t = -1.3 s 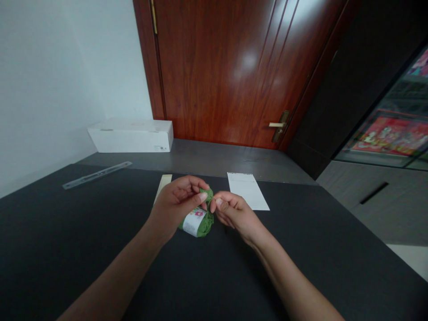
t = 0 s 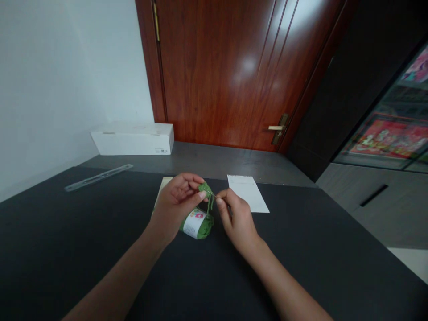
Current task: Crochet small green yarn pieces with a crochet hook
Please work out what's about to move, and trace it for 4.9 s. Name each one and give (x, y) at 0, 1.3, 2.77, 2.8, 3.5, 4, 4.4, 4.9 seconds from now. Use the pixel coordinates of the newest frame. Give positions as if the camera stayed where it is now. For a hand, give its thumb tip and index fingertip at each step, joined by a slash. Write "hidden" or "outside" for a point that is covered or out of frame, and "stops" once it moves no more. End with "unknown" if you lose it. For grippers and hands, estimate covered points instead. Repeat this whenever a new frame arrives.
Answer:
small green crocheted piece: (205, 191) (209, 197) (206, 191) (206, 191) (208, 200) stops
thin metal yarn needle: (215, 195) (212, 200) (204, 193) (203, 193) (210, 205) hidden hidden hidden
left hand: (207, 195)/(202, 184) (213, 202)/(210, 195) (207, 196)/(203, 191) (207, 196)/(202, 191) (210, 196)/(207, 200) (210, 195)/(207, 198) stops
right hand: (219, 200)/(215, 204) (217, 203)/(213, 215) (220, 193)/(222, 197) (221, 192)/(224, 196) (217, 196)/(220, 195) (219, 195)/(221, 197) (218, 197)/(218, 200) (218, 199)/(217, 204)

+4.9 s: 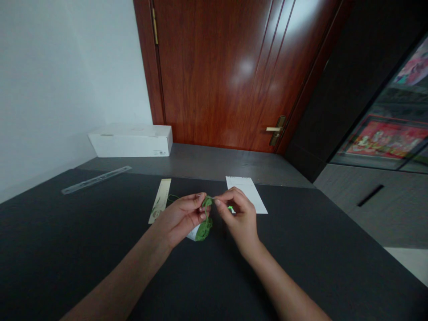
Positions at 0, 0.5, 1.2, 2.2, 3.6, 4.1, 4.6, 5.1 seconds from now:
small green crocheted piece: (207, 203) (208, 203) (208, 204) (209, 204) (208, 196) (208, 196) (215, 209) (215, 210)
thin metal yarn needle: hidden hidden hidden hidden (203, 194) (201, 194) (213, 198) (225, 201)
left hand: (209, 197)/(206, 199) (208, 197)/(206, 199) (209, 196)/(207, 199) (211, 198)/(208, 201) (213, 200)/(207, 193) (214, 201)/(202, 187) (220, 210)/(210, 193) (220, 209)/(214, 201)
right hand: (217, 201)/(216, 206) (219, 201)/(215, 205) (219, 201)/(216, 204) (219, 203)/(217, 206) (216, 204)/(215, 206) (217, 201)/(217, 207) (214, 201)/(220, 205) (223, 194)/(229, 202)

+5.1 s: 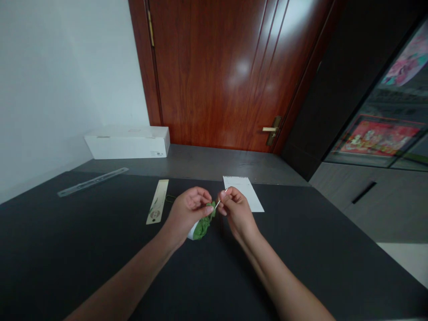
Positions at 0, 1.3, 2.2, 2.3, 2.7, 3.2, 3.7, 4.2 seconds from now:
small green crocheted piece: (211, 209) (208, 205) (200, 195) (203, 196) (203, 196) (205, 202) (206, 201) (203, 204)
bright green thread snips: (226, 206) (226, 206) (228, 205) (228, 205) (229, 196) (229, 195) (220, 192) hidden
thin metal yarn needle: (220, 200) (207, 198) (221, 202) (221, 200) (221, 200) hidden hidden hidden
white spiral notepad: (243, 193) (243, 193) (243, 193) (243, 193) (247, 202) stops
left hand: (216, 208)/(210, 200) (212, 205)/(206, 199) (207, 200)/(203, 193) (207, 199)/(204, 193) (206, 200)/(205, 192) (210, 205)/(208, 197) (207, 197)/(204, 197) (207, 196)/(204, 199)
right hand: (219, 193)/(225, 201) (216, 198)/(216, 202) (225, 204)/(225, 200) (231, 204)/(230, 201) (231, 202)/(230, 197) (215, 196)/(217, 201) (221, 192)/(217, 198) (213, 199)/(217, 209)

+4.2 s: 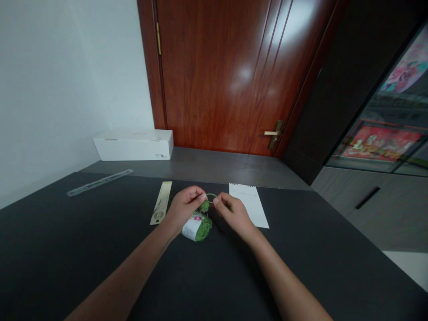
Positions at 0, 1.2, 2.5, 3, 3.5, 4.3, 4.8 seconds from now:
small green crocheted piece: (205, 205) (206, 213) (207, 199) (207, 200) (208, 198) (197, 195) (204, 204)
bright green thread snips: hidden hidden (222, 200) (220, 202) (219, 205) (213, 208) (221, 200)
left hand: (209, 197)/(205, 200) (212, 203)/(208, 205) (202, 188)/(204, 197) (212, 201)/(206, 202) (211, 202)/(207, 200) (204, 203)/(197, 195) (209, 206)/(205, 201)
right hand: (214, 200)/(219, 211) (211, 206)/(219, 214) (209, 203)/(215, 202) (209, 203)/(218, 208) (212, 204)/(217, 205) (201, 209)/(208, 214) (210, 203)/(217, 213)

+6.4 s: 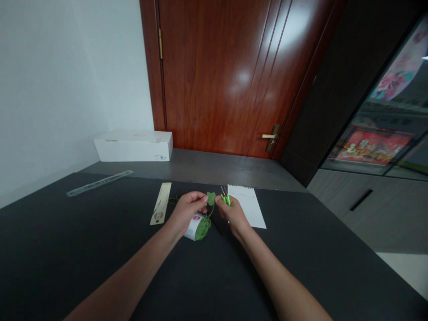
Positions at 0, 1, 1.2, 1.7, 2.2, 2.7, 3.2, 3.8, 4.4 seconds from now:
green yarn skein with white label: (196, 227) (196, 227) (196, 227) (196, 227) (196, 227) (196, 227) (195, 227) (183, 191) (171, 180)
small green crocheted piece: (211, 198) (203, 194) (198, 191) (206, 196) (227, 198) stops
bright green thread snips: (225, 197) (217, 201) (221, 200) (223, 196) (235, 195) (230, 199) (222, 204) stops
dark-handled crochet hook: (215, 224) (215, 224) (215, 224) (215, 224) (215, 224) (215, 224) (215, 224) (209, 215) (188, 224)
left hand: (211, 198)/(209, 200) (202, 192)/(201, 191) (198, 189)/(196, 190) (207, 194)/(205, 194) (205, 197)/(202, 194) (200, 210)/(201, 202) (184, 237)/(203, 220) (189, 197)/(188, 185) (174, 176)/(176, 173)
right hand: (215, 196)/(218, 204) (209, 202)/(212, 207) (213, 200)/(220, 207) (217, 193)/(217, 201) (231, 196)/(233, 199) (228, 198)/(229, 195) (222, 206)/(223, 201) (213, 220)/(214, 213) (189, 231)/(188, 223)

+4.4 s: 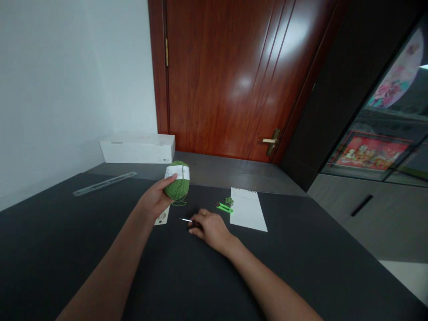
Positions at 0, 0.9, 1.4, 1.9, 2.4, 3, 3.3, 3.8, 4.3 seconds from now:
green yarn skein with white label: (177, 181) (175, 181) (173, 187) (165, 184) (189, 191) (191, 189) (180, 183) (188, 190) (183, 187)
dark-handled crochet hook: (193, 222) (217, 198) (243, 189) (257, 205) (227, 197) (228, 199) (241, 202) (243, 199) (231, 198)
left hand: (178, 178)/(180, 174) (173, 176)/(182, 176) (173, 179)/(180, 180) (173, 193)/(166, 178) (191, 204)/(192, 185) (193, 202)/(192, 184) (184, 194)/(179, 179) (192, 202)/(190, 185) (184, 197)/(185, 183)
right hand: (191, 232)/(190, 224) (209, 206)/(205, 214) (237, 192)/(236, 193) (267, 186)/(273, 185) (215, 201)/(207, 200) (212, 202)/(215, 207) (231, 194)/(233, 204) (230, 193)/(229, 194) (222, 206)/(222, 215)

